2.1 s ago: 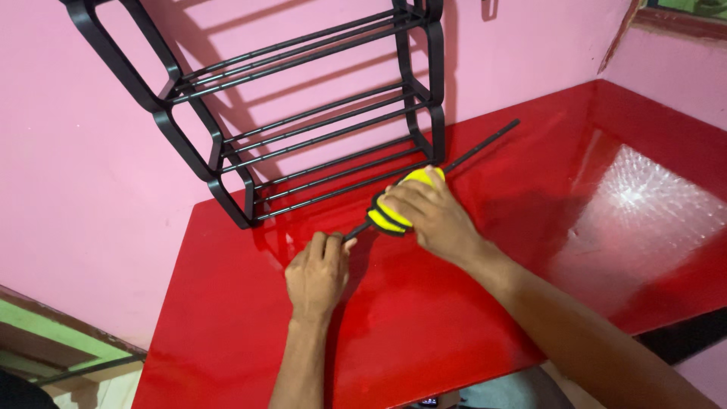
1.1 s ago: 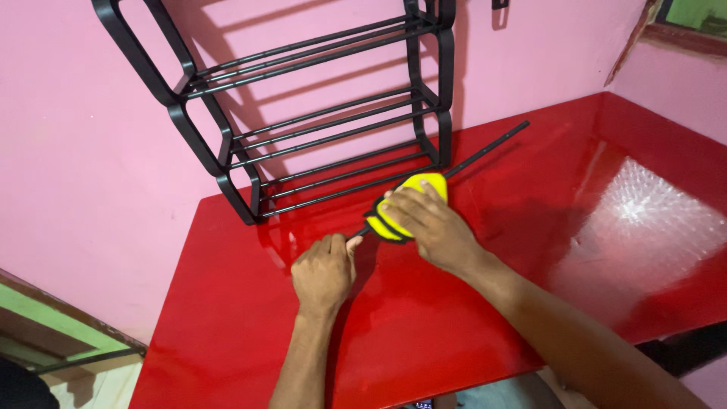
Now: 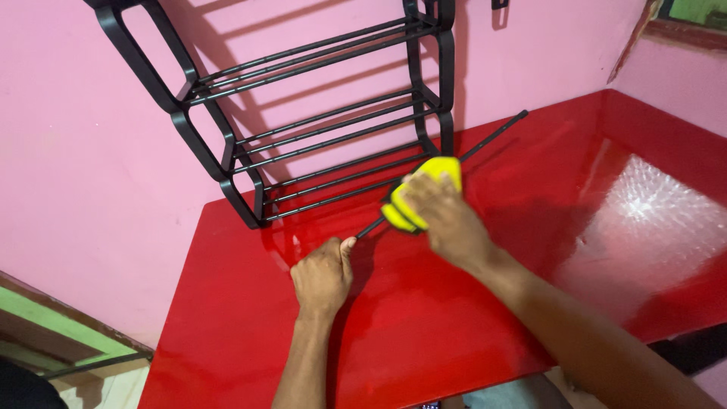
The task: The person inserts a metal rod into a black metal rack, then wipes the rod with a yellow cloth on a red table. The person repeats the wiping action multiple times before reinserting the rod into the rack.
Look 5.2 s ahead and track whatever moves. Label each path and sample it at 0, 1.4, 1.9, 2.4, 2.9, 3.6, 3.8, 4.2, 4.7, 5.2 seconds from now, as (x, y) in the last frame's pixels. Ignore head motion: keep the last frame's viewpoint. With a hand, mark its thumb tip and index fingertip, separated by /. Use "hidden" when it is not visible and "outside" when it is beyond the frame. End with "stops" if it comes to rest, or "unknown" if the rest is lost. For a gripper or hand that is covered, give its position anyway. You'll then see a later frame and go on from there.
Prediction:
black metal rod: (423, 190) (418, 207) (419, 207) (426, 208) (425, 207) (423, 206) (422, 206) (422, 208) stops
yellow cloth with black trim: (421, 193) (417, 212) (439, 203) (397, 227) (399, 226) (392, 226) (410, 219) (401, 225) (383, 241) (390, 230)
left hand: (353, 239)/(336, 260) (362, 241)/(351, 235) (354, 240)/(348, 229) (361, 239)/(353, 233) (362, 239)/(354, 233) (359, 238)/(353, 233) (359, 238)/(352, 233) (361, 240)/(353, 235) (358, 243)/(351, 236) (362, 241)/(351, 242)
right hand: (433, 217)/(404, 191) (427, 223)/(400, 204) (450, 214)/(422, 194) (415, 235)/(385, 215) (414, 234)/(386, 214) (417, 242)/(394, 229) (424, 238)/(404, 221) (426, 237)/(408, 223) (393, 274)/(376, 216) (405, 235)/(388, 207)

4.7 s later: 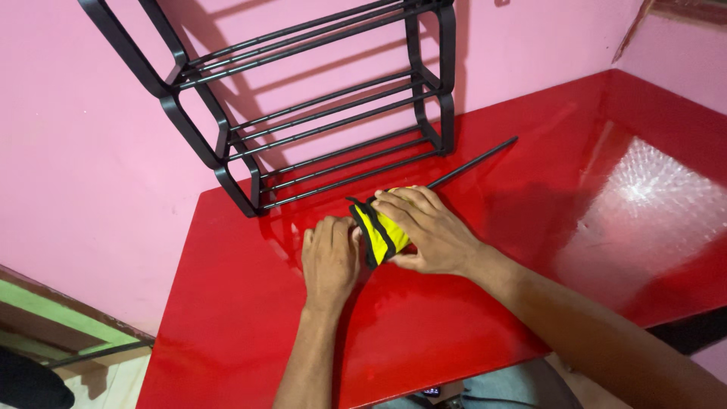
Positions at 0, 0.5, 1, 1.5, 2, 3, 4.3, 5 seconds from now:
yellow cloth with black trim: (383, 227) (391, 216) (387, 225) (396, 214) (398, 216) (388, 219) (393, 215) (405, 206)
right hand: (394, 261)/(376, 202) (405, 221)/(388, 192) (405, 239)/(383, 216) (415, 234)/(383, 205) (419, 238)/(384, 216) (411, 240)/(375, 214) (409, 233)/(374, 213) (417, 227)/(380, 204)

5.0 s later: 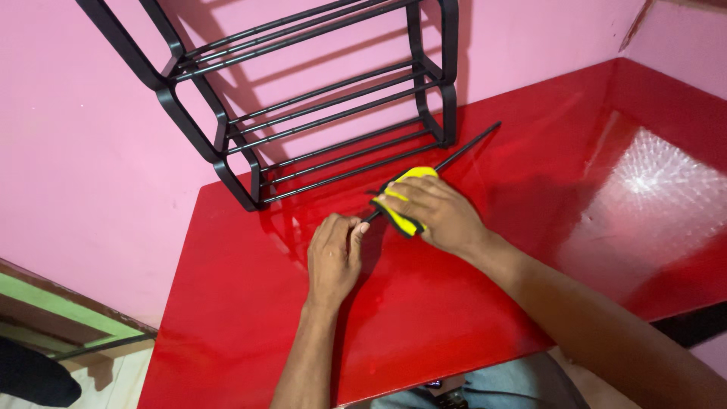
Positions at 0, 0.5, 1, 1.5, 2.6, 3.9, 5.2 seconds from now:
black metal rod: (415, 186) (414, 185) (416, 186) (416, 186) (413, 186) (416, 185) (430, 173)
yellow cloth with black trim: (406, 200) (406, 199) (413, 194) (410, 195) (410, 195) (392, 211) (407, 201)
right hand: (418, 221)/(380, 198) (420, 219)/(380, 195) (427, 216)/(387, 191) (422, 217)/(386, 190) (418, 217)/(391, 181) (405, 227)/(378, 200) (413, 223)/(386, 200)

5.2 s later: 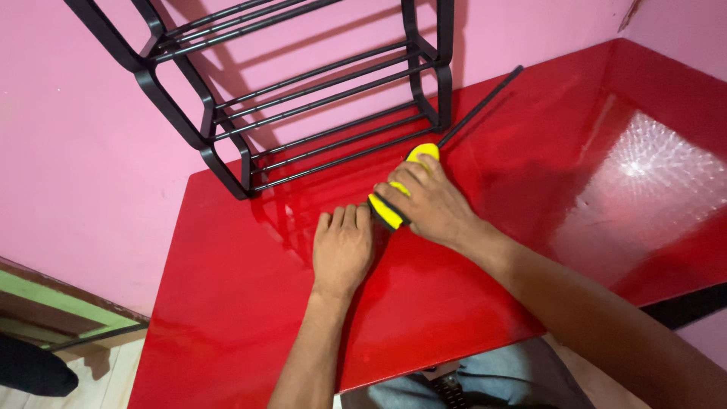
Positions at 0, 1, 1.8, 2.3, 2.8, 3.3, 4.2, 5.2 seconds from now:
black metal rod: (427, 157) (423, 155) (407, 161) (415, 148) (434, 153) (436, 164) (401, 192) (390, 195)
yellow cloth with black trim: (403, 186) (418, 162) (392, 183) (390, 192) (407, 187) (436, 165) (411, 187) (447, 161)
left hand: (364, 223)/(360, 211) (366, 217)/(354, 220) (361, 215)/(350, 221) (359, 218)/(358, 223) (363, 219)/(361, 237) (368, 223)/(355, 227) (371, 221)/(360, 227) (363, 217)/(353, 217)
right hand: (410, 208)/(382, 185) (419, 190)/(389, 162) (406, 208)/(373, 186) (399, 221)/(366, 198) (411, 216)/(380, 190) (430, 179)/(411, 163) (410, 198)/(385, 185) (437, 178)/(420, 159)

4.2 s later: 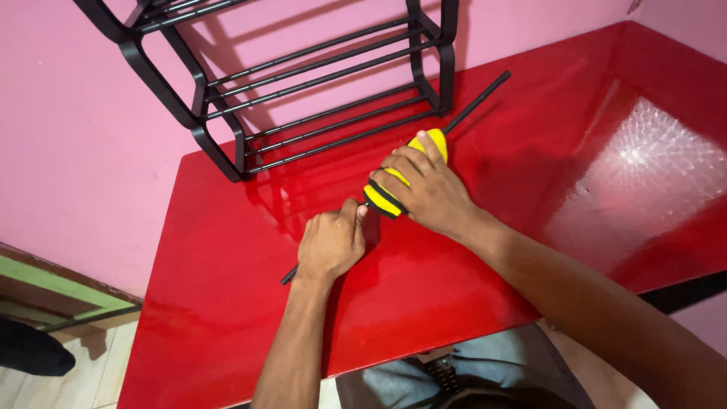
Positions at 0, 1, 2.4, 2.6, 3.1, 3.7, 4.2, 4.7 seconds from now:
black metal rod: (394, 180) (383, 182) (363, 195) (349, 206) (365, 197) (356, 201) (332, 213) (330, 206)
yellow cloth with black trim: (404, 174) (442, 148) (460, 137) (422, 162) (455, 138) (442, 141) (405, 180) (422, 167)
left hand: (362, 209)/(351, 214) (354, 204)/(344, 204) (356, 200)/(350, 199) (359, 203)/(352, 198) (363, 204)/(352, 197) (353, 204)/(343, 209) (351, 204)/(347, 194) (352, 198)/(347, 188)
right hand: (403, 186)/(378, 172) (431, 165)/(415, 145) (453, 145)/(441, 125) (420, 179)/(402, 158) (448, 149)/(435, 127) (437, 158)/(423, 133) (416, 191)/(388, 165) (427, 180)/(405, 155)

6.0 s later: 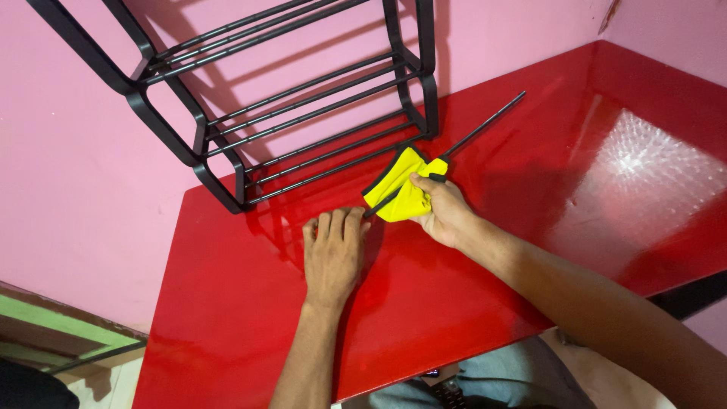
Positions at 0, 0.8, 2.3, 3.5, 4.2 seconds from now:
black metal rod: (421, 173) (400, 175) (408, 186) stops
yellow cloth with black trim: (406, 186) (416, 195) (384, 213) (391, 203) (378, 216)
left hand: (367, 224)/(356, 209) (340, 216)/(331, 209) (362, 231)/(353, 222) stops
right hand: (417, 174)/(405, 172) (426, 182)/(418, 180) (385, 217)/(381, 204) (399, 222)/(373, 202) (388, 238)/(362, 219)

